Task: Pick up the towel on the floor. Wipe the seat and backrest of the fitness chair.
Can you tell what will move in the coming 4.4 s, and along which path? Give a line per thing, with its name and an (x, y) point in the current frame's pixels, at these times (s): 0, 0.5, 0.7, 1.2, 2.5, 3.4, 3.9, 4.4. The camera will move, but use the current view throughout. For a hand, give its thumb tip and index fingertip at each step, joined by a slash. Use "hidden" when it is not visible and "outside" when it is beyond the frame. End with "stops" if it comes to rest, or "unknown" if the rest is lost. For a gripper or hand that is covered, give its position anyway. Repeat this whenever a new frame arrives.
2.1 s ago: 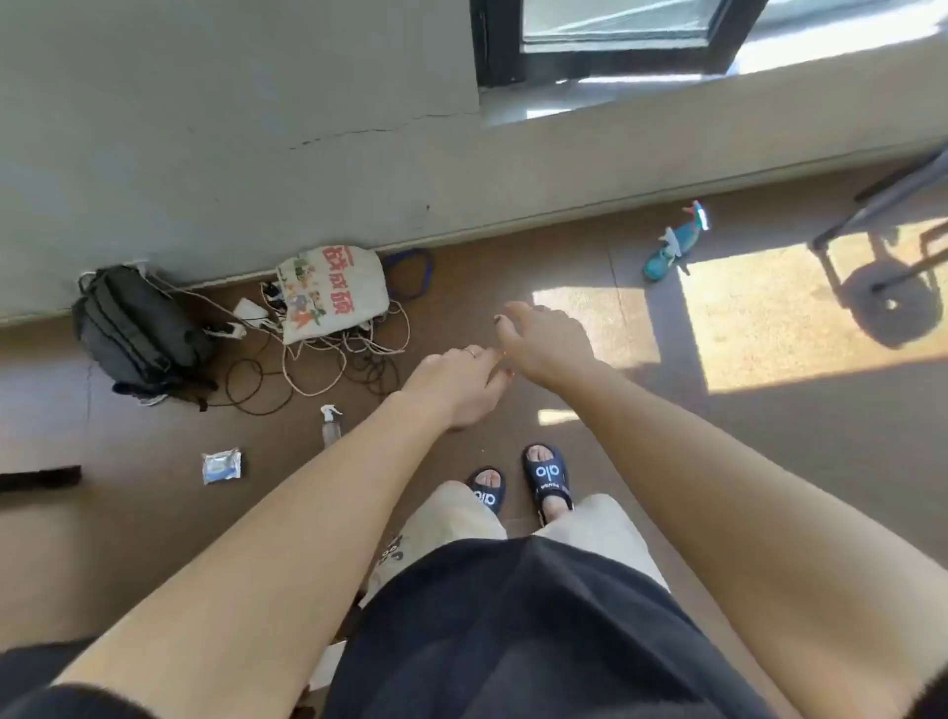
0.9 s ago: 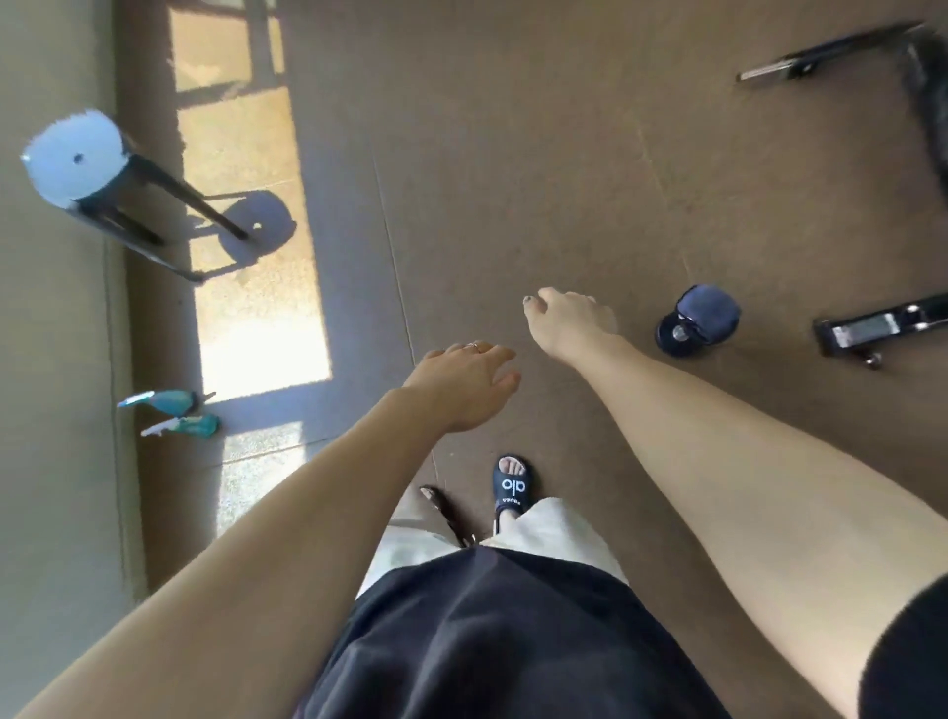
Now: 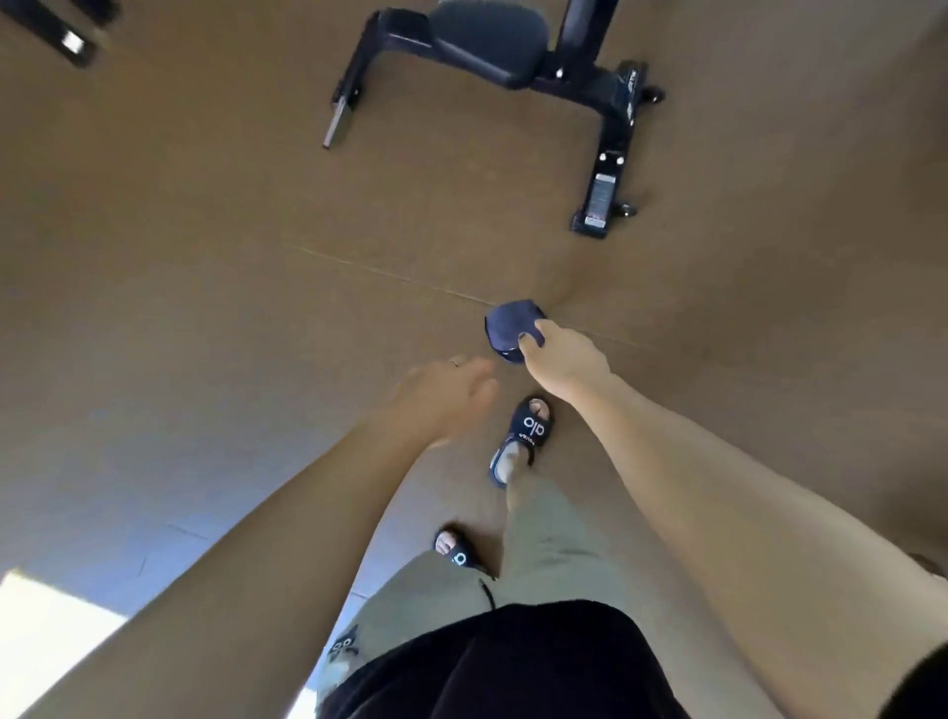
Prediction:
dark gray and yellow towel: (512, 326) (512, 326) (515, 322) (511, 340) outside (490, 37) (487, 45) (485, 48)
left hand: (486, 380)/(481, 375) (518, 293)/(509, 292) (508, 307)/(497, 287) (501, 312)/(500, 311) outside (485, 37)/(501, 32) (481, 43)/(499, 37) (477, 44)/(497, 41)
right hand: (528, 333)/(537, 324) (538, 295)/(552, 286) (524, 307)/(541, 297) (513, 308)/(515, 309) outside/(476, 7) (507, 49)/(518, 46) (516, 53)/(534, 56) (517, 54)/(533, 56)

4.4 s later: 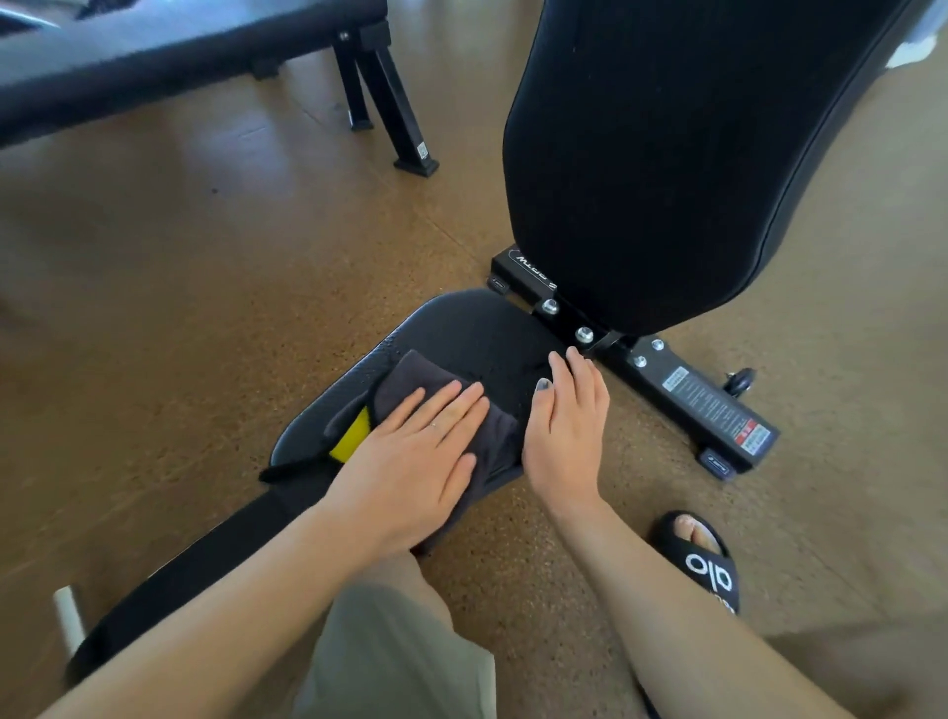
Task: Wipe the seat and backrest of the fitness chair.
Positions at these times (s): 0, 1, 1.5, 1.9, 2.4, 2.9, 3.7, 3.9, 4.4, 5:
dark gray and yellow towel: (427, 422) (382, 450) (416, 430) (468, 371) (467, 357) (384, 367) (334, 420) (384, 375) (344, 472) (353, 486)
left hand: (468, 451)/(481, 399) (418, 502)/(429, 439) (457, 487)/(471, 424) (503, 385)/(522, 340) (508, 394)/(528, 349) (374, 359)/(383, 327) (315, 424)/(317, 387) (373, 366)/(362, 337) (374, 542)/(379, 474) (365, 545)/(385, 477)

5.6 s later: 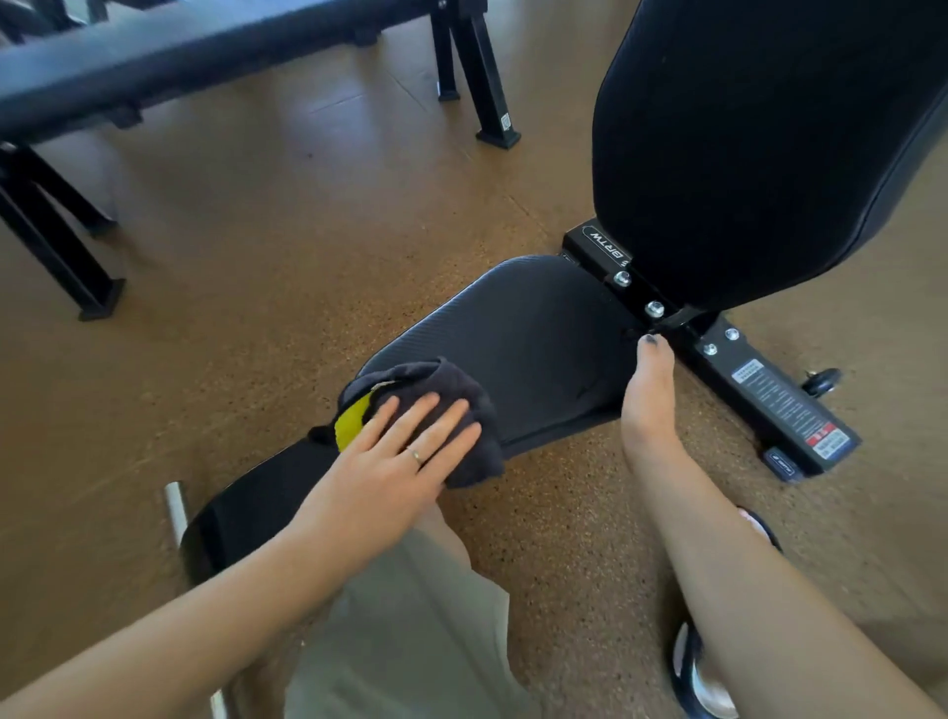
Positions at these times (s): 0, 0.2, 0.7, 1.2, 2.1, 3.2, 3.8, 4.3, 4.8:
dark gray and yellow towel: (421, 418) (511, 381) (490, 391) (555, 377) (596, 355) (549, 279) (543, 251) (830, 130) (732, 71)
left hand: (423, 467)/(459, 418) (550, 424)/(579, 369) (512, 434)/(548, 394) (564, 425)/(615, 368) (646, 403)/(666, 352) (584, 264)/(573, 266) (535, 216)/(547, 220) (847, 115)/(877, 89) (724, 53)/(781, 31)
right hand: (645, 341)/(658, 336) (652, 335)/(649, 337) (652, 332)/(632, 339) (672, 325)/(614, 331) (693, 333)/(641, 339) (686, 331)/(637, 333) (761, 335)/(750, 322) (941, 135)/(850, 154) outside/(924, 70)

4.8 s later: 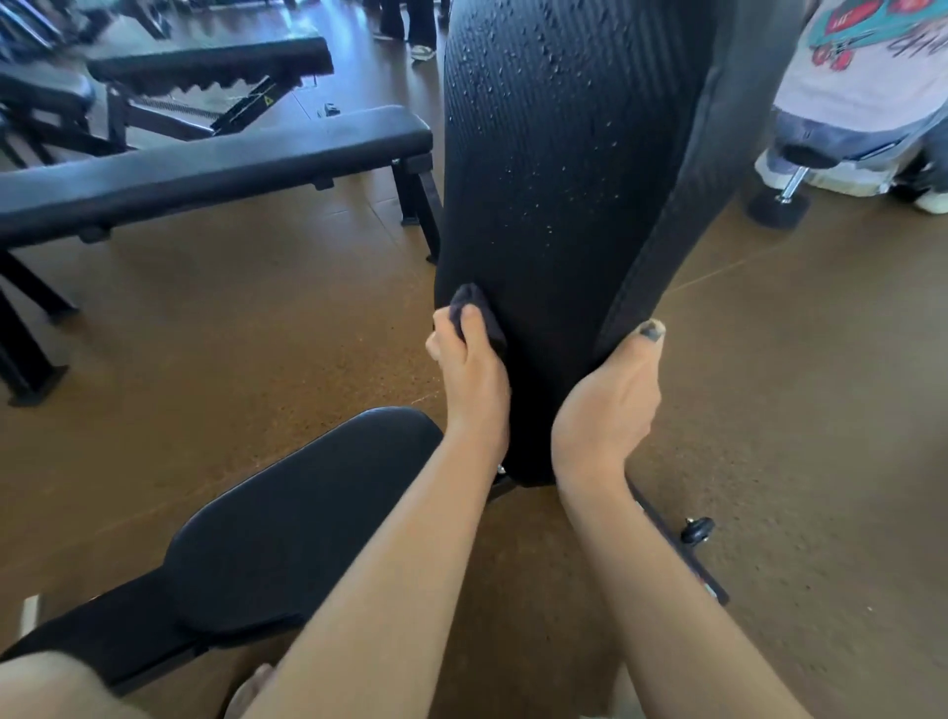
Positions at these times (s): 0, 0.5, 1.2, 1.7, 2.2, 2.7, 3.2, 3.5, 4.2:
dark gray and yellow towel: (476, 317) (481, 307) (461, 297) (453, 315) (463, 339) (479, 312) (476, 268) (437, 247) (431, 255)
left hand: (477, 299)/(500, 299) (469, 300)/(487, 299) (460, 269)/(468, 246) (430, 279)/(449, 273) (434, 308)/(422, 294) (484, 319)/(465, 270) (470, 277)/(458, 236) (428, 250)/(423, 216) (422, 259)/(430, 246)
right hand: (657, 333)/(601, 340) (644, 350)/(608, 362) (652, 353)/(609, 372) (661, 367)/(608, 373) (655, 366)/(610, 367) (653, 363)/(606, 365) (652, 364)/(608, 362) (645, 357)/(612, 359) (640, 359)/(607, 356)

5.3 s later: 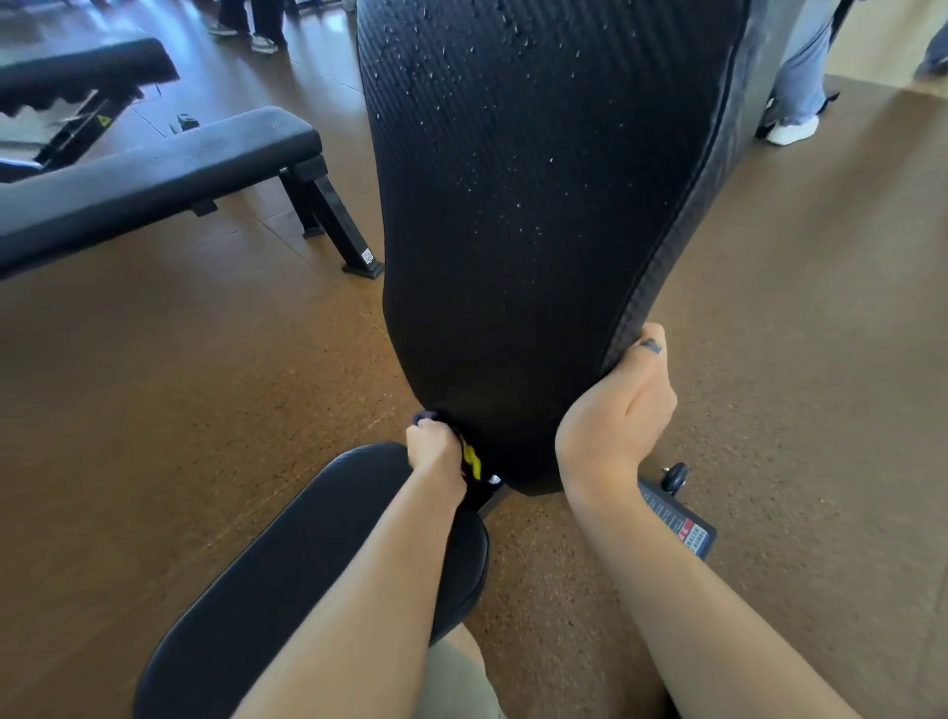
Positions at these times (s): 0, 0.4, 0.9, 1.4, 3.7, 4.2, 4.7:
dark gray and yellow towel: (453, 443) (511, 473) (468, 410) (483, 323) hidden hidden outside
left hand: (417, 424)/(430, 420) (474, 447)/(475, 454) (443, 397)/(449, 409) (481, 300)/(472, 304) unknown
right hand: (650, 352)/(606, 346) (651, 350)/(616, 366) (649, 347)/(605, 360) (720, 189)/(612, 212) unknown

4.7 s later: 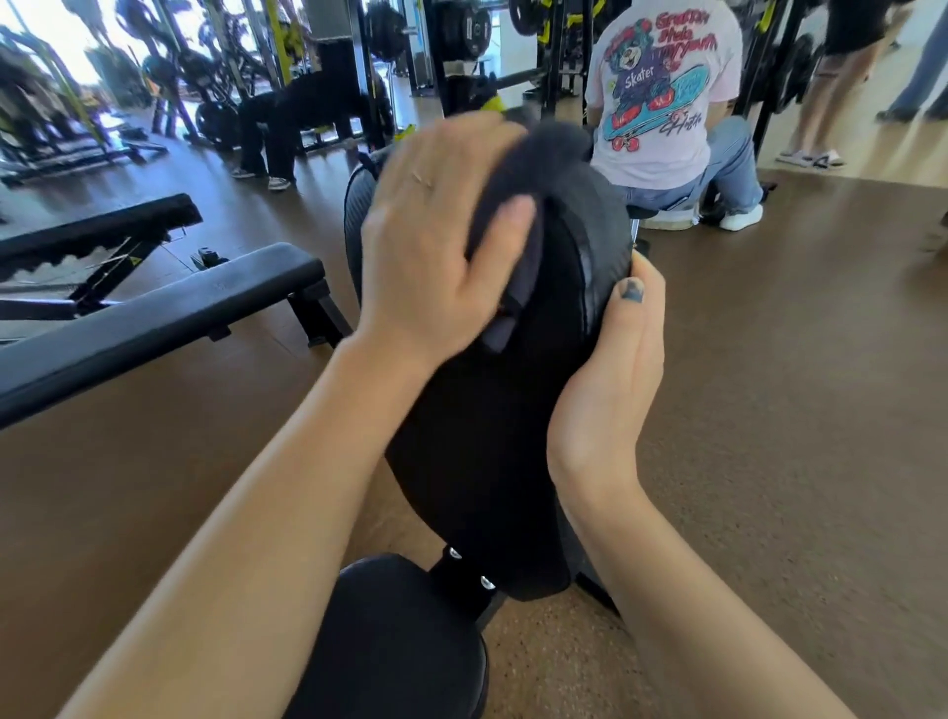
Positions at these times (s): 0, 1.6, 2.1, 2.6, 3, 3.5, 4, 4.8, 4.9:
dark gray and yellow towel: (511, 200) (371, 357) (515, 246) (539, 440) (567, 249) (556, 149) outside outside outside
left hand: (508, 172)/(505, 139) (351, 341)/(346, 324) (523, 245)/(494, 183) (568, 452)/(575, 421) (595, 269)/(596, 231) (578, 53)/(572, 82) outside outside outside
right hand: (639, 291)/(611, 246) (626, 297)/(609, 253) (616, 287)/(567, 287) (628, 297)/(579, 293) (652, 294)/(566, 301) (671, 147)/(633, 149) outside outside outside

